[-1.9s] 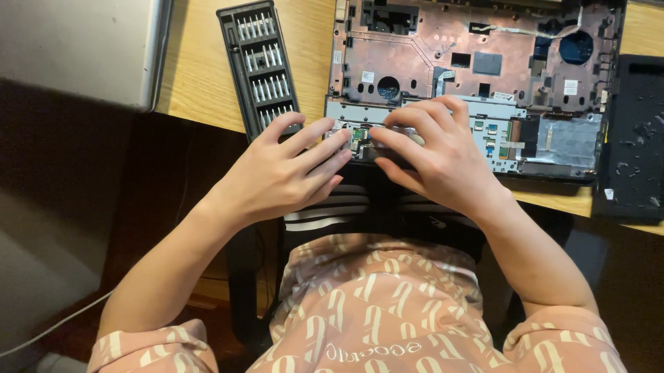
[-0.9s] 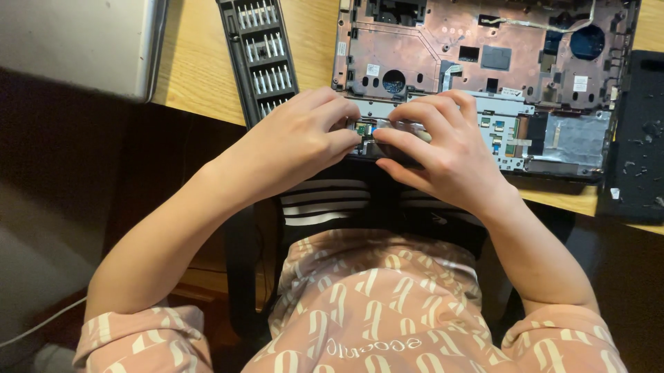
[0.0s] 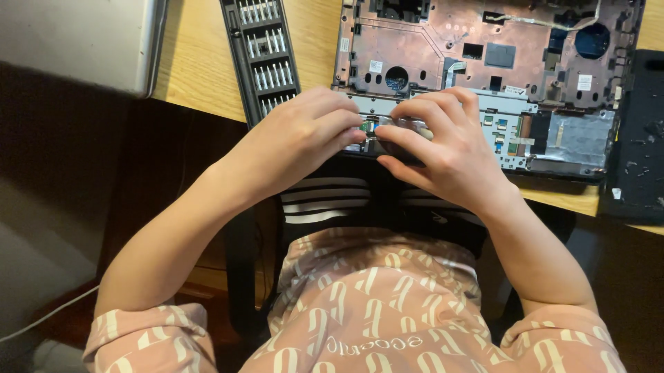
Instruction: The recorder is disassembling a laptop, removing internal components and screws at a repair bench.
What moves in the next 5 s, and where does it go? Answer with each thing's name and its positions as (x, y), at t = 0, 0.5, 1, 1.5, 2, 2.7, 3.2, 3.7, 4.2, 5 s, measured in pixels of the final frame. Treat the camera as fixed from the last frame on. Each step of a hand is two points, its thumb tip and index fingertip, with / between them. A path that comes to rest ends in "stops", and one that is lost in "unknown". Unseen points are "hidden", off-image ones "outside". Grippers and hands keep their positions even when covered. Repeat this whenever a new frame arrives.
left hand: (357, 145)/(353, 130) (340, 158)/(348, 136) (339, 160)/(351, 134) (344, 164)/(352, 136) (333, 168)/(353, 137) (347, 141)/(349, 128) (318, 118)/(314, 118) (323, 121)/(302, 135) (321, 123)/(321, 115) (326, 127)/(329, 115)
right hand: (382, 159)/(382, 131) (383, 157)/(384, 128) (378, 158)/(375, 123) (383, 152)/(372, 128) (399, 142)/(393, 121) (663, 192)/(656, 188) outside outside outside outside

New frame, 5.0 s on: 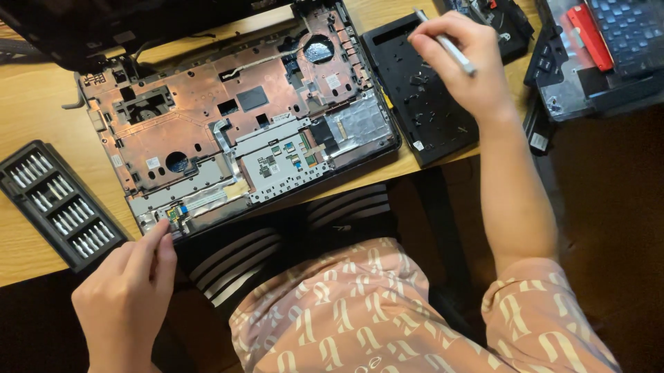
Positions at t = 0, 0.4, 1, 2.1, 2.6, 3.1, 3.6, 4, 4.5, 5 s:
silver precision screwdriver: (446, 44) (421, 91) (318, 224) (325, 253) (333, 251) (329, 258) (333, 248) (320, 210) (213, 147) (201, 148)
left hand: (167, 234)/(164, 223) (178, 226)/(175, 218) (288, 233)/(299, 230) (271, 232)/(277, 224) (274, 237)/(285, 230) (270, 237)/(285, 230) (284, 226)/(293, 213) (261, 241)/(265, 228) (232, 220)/(189, 208) (223, 220)/(189, 204)
right hand: (420, 41)/(420, 43) (421, 89)/(405, 97) (300, 237)/(295, 223) (304, 248)/(305, 242) (302, 254)/(306, 244) (299, 257)/(306, 243) (309, 247)/(315, 231) (294, 214)/(292, 196) (183, 163)/(190, 161) (170, 166)/(187, 162)

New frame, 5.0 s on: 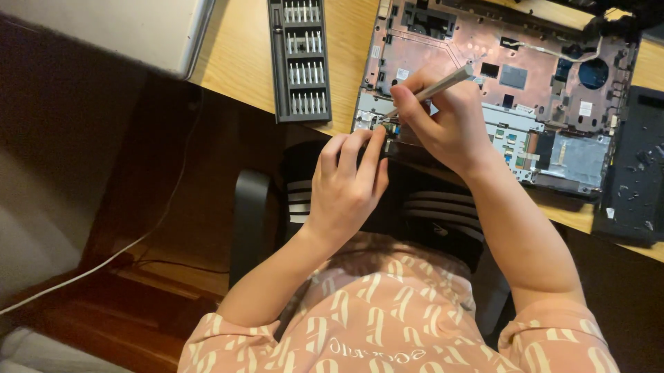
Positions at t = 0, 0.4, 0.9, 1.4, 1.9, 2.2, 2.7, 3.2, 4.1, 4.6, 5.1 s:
silver precision screwdriver: (428, 92) (427, 92) (402, 95) (392, 105) (393, 108) hidden hidden hidden hidden hidden hidden
left hand: (381, 159)/(379, 128) (382, 158)/(380, 127) (383, 150)/(380, 127) (378, 124)/(377, 109) (379, 151)/(372, 132) (380, 156)/(375, 132) (375, 165)/(376, 138) (373, 169)/(376, 139) (373, 173)/(377, 139) stops
right hand: (396, 88)/(403, 94) (392, 91)/(402, 95) (375, 112)/(389, 108) (385, 119)/(394, 95) (400, 111)/(406, 100) (394, 121)/(422, 101) (393, 127)/(431, 113) (403, 122)/(415, 106) (403, 119)/(424, 113) (400, 122)/(426, 110) (393, 125)/(439, 117)

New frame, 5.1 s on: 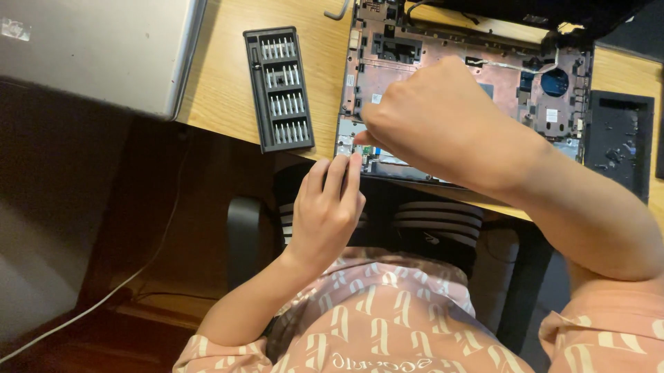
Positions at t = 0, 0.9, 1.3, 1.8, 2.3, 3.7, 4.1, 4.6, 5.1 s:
silver precision screwdriver: hidden (523, 110) (594, 187) (468, 186) (408, 118) hidden (447, 135) (426, 160) (611, 174)
left hand: (353, 190)/(353, 154) (367, 173)/(359, 139) (375, 177)/(375, 143) (362, 189)/(371, 161) (356, 189)/(367, 158) (358, 191)/(371, 158) (353, 184)/(359, 156) (354, 180)/(364, 155) (362, 181)/(362, 146)
right hand: (367, 141)/(410, 130) (528, 126)/(526, 102) (601, 185)/(599, 184) (460, 185)/(459, 172) (393, 124)/(392, 124) (373, 142)/(390, 123) (447, 144)/(441, 127) (433, 167)/(427, 153) (622, 185)/(623, 171)

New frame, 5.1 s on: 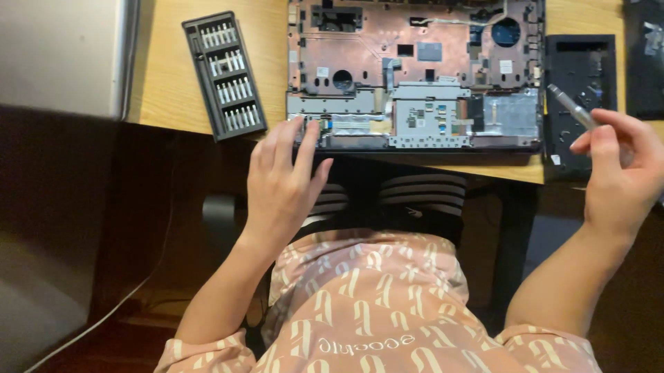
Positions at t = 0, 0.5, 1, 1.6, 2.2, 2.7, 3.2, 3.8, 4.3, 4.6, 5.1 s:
silver precision screwdriver: (583, 118) (646, 134) (642, 121) (630, 130) (622, 126) (618, 127) (619, 131) (653, 126) (437, 163) (406, 162) (548, 133)
left hand: (324, 161)/(315, 125) (314, 157)/(309, 132) (314, 141)/(314, 125) (385, 150)/(389, 112) (385, 91)/(384, 77) (384, 109)/(383, 99) (379, 103)/(379, 87) (393, 153)/(392, 103) (357, 183)/(372, 159) (332, 182)/(341, 157) (332, 176)/(337, 151)
right hand: (595, 128)/(595, 113) (639, 156)/(647, 133) (621, 151)/(624, 135) (630, 145)/(631, 135) (619, 141)/(632, 133) (617, 140)/(627, 134) (620, 144)/(628, 138) (644, 152)/(651, 137) (451, 170)/(451, 155) (418, 171)/(414, 157) (548, 152)/(551, 137)

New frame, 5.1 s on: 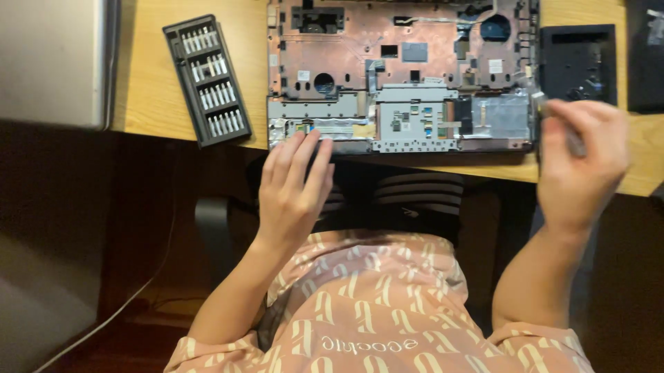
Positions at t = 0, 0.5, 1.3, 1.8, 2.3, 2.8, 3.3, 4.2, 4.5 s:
silver precision screwdriver: (550, 114) (613, 108) (611, 118) (611, 118) (611, 118) (611, 118) (611, 118) (611, 118) hidden
copper-lined laptop palmrest frame: (402, 74) (402, 74) (402, 74) (402, 74) (402, 73) (402, 74) (402, 75) (405, 98) (418, 120)
left hand: (326, 167)/(329, 141) (337, 154)/(339, 129) (421, 155)/(431, 122) (418, 149)/(425, 130) (313, 88)/(281, 47) (308, 89)/(281, 52) (286, 91)/(275, 56) (257, 144)/(240, 113) (249, 157)/(245, 130)
right hand: (550, 134)/(553, 118) (630, 131)/(624, 121) (521, 153)/(530, 138) (522, 145)/(533, 128) (509, 118)/(532, 86) (525, 101)/(535, 78) (538, 97)/(540, 78) (547, 117)/(551, 87) (571, 160)/(558, 127)

